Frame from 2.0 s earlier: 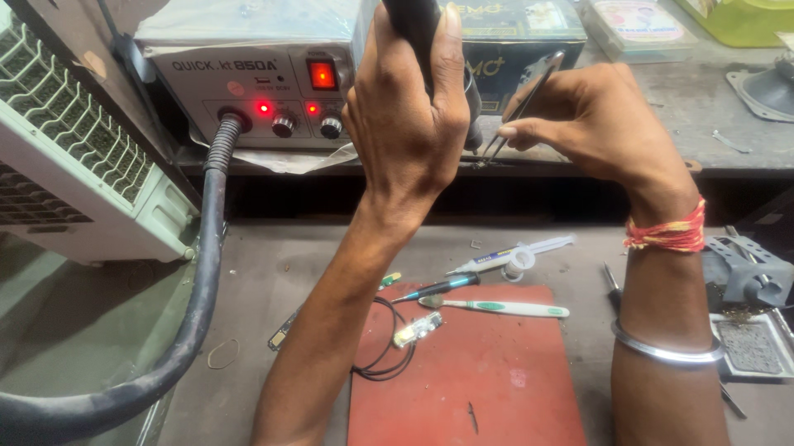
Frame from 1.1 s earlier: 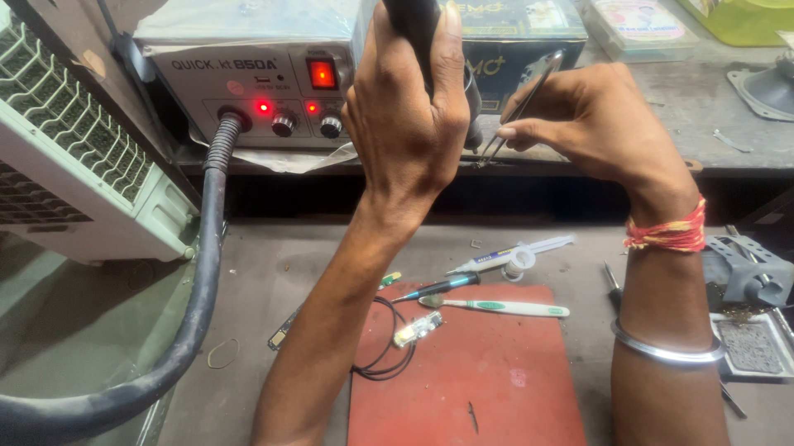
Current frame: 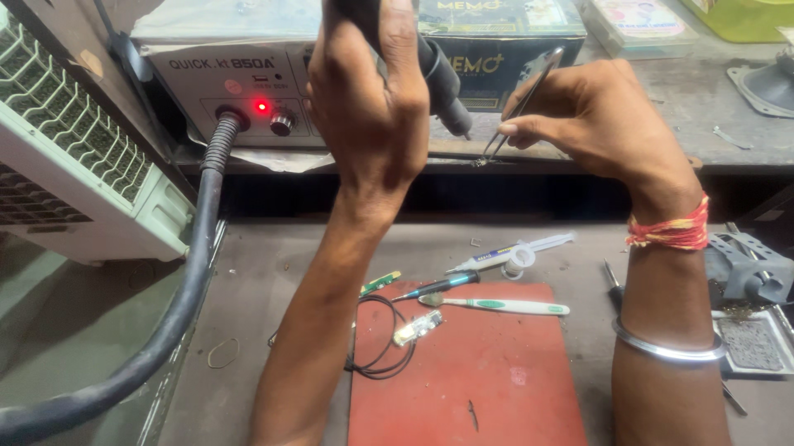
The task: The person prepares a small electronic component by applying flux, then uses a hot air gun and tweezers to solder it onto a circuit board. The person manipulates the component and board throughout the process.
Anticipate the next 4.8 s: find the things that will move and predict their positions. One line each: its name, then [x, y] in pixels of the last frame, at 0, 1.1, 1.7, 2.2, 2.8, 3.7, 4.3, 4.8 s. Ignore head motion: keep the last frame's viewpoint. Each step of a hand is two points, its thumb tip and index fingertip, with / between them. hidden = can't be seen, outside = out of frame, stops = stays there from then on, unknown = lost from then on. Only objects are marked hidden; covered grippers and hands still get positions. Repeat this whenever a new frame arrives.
black hot air gun: [422, 59] [410, 56] [412, 57] [411, 57] [412, 56] [383, 59] stops
left hand: outside/[413, 20] outside/[406, 30] outside/[405, 28] outside/[410, 42] outside/[402, 28] outside/[353, 28] outside/[340, 38] outside/[346, 28]

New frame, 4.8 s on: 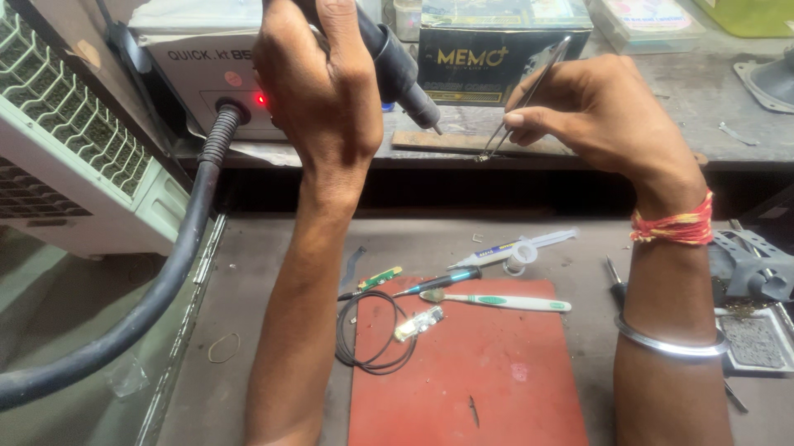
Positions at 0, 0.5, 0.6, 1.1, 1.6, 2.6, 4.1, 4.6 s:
black hot air gun: [382, 52] [385, 52] [387, 52] [418, 56] [432, 61] [442, 61] stops
left hand: outside/[347, 23] outside/[355, 20] outside/[359, 19] outside/[404, 63] outside/[429, 72] [418, 3]/[421, 46] [424, 7]/[423, 37] [424, 7]/[423, 31]
right hand: [511, 114]/[511, 109] [513, 115]/[513, 104] [516, 115]/[513, 102] [527, 109]/[527, 100] [517, 114]/[515, 101] stops

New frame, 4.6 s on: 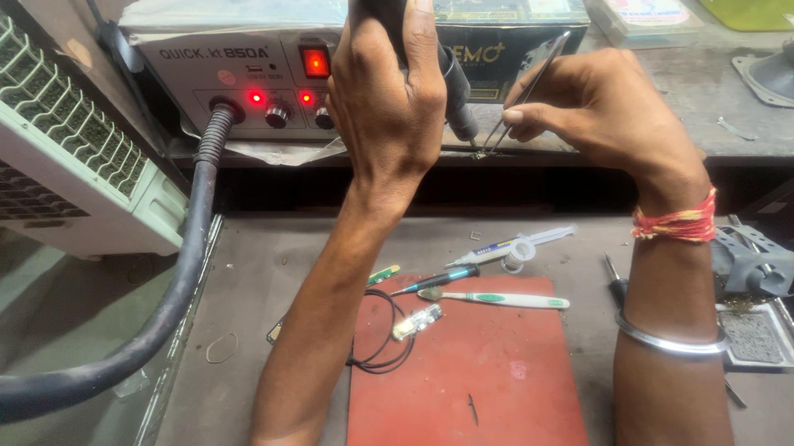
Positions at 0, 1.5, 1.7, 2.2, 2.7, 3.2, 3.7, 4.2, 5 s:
black hot air gun: [440, 59] [432, 53] [432, 53] [433, 53] [431, 52] [419, 50] [413, 51] [416, 50] [476, 59]
metal tweezers: [526, 92] [527, 92] [527, 92] [525, 92] [524, 92] [525, 92] [525, 92] [526, 92] [560, 83]
left hand: [416, 4]/[416, 28] outside/[434, 44] outside/[436, 58] outside/[427, 39] outside/[430, 38] outside/[415, 29] outside/[413, 36] outside/[413, 37] outside/[450, 19]
right hand: [509, 114]/[507, 101] [510, 113]/[508, 101] [511, 113]/[509, 101] [509, 114]/[507, 102] [508, 112]/[505, 102] [509, 111]/[507, 102] [510, 112]/[508, 103] [509, 113]/[508, 105] [544, 104]/[544, 91]

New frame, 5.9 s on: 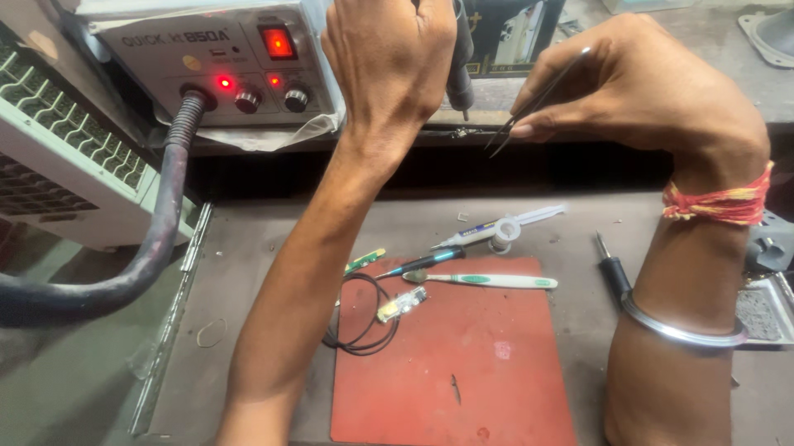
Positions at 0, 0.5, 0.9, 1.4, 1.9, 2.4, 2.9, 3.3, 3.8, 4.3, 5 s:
black hot air gun: [455, 40] [448, 39] [444, 37] [449, 39] [446, 40] [439, 35] [440, 34] [442, 34] [444, 34] [450, 35] [453, 34]
metal tweezers: [537, 102] [558, 47] [627, 52] [532, 174] [513, 182] stops
left hand: outside/[411, 31] outside/[418, 18] outside outside outside/[417, 2] outside outside outside/[409, 3] outside/[415, 3] outside/[424, 0] outside
right hand: [524, 134]/[524, 112] [522, 66]/[536, 57] [599, 31]/[603, 34] [532, 167]/[532, 177] [513, 174]/[512, 184] [515, 170]/[517, 181] stops

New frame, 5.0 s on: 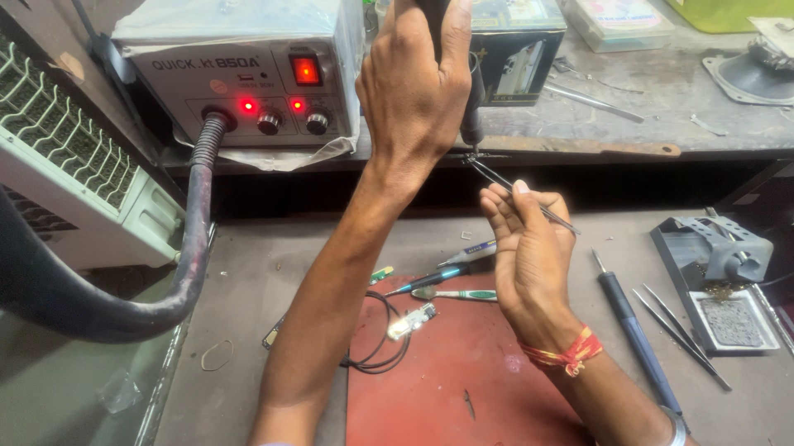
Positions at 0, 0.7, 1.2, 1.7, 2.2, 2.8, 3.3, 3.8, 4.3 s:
left hand: [462, 5]/[448, 23] [459, 3]/[444, 14] [460, 2]/[443, 18] [461, 4]/[446, 13] [466, 4]/[453, 19] [465, 5]/[453, 20] [468, 7]/[455, 32] [471, 7]/[454, 55] [461, 4]/[449, 16]

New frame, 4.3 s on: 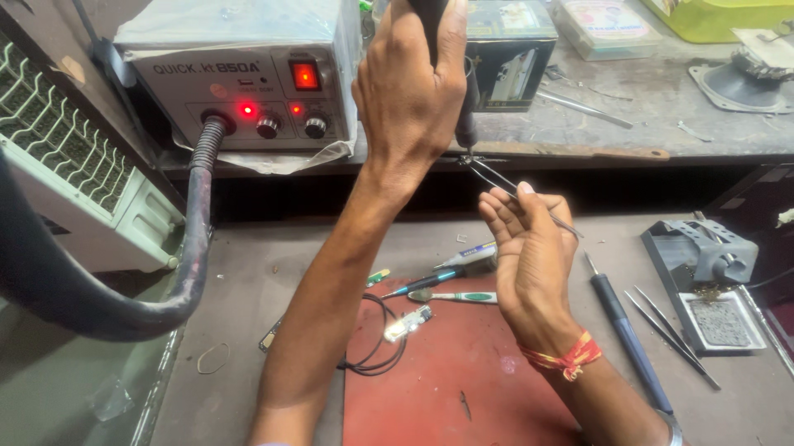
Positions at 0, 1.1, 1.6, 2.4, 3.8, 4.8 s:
left hand: [457, 8]/[445, 20] [447, 2]/[431, 23] [451, 5]/[434, 27] [449, 6]/[434, 29] [451, 7]/[437, 37] [453, 6]/[437, 30]
right hand: [528, 186]/[528, 199] [520, 181]/[521, 189] [516, 181]/[521, 187] [521, 181]/[523, 189] [520, 178]/[524, 186] [520, 179]/[533, 183]

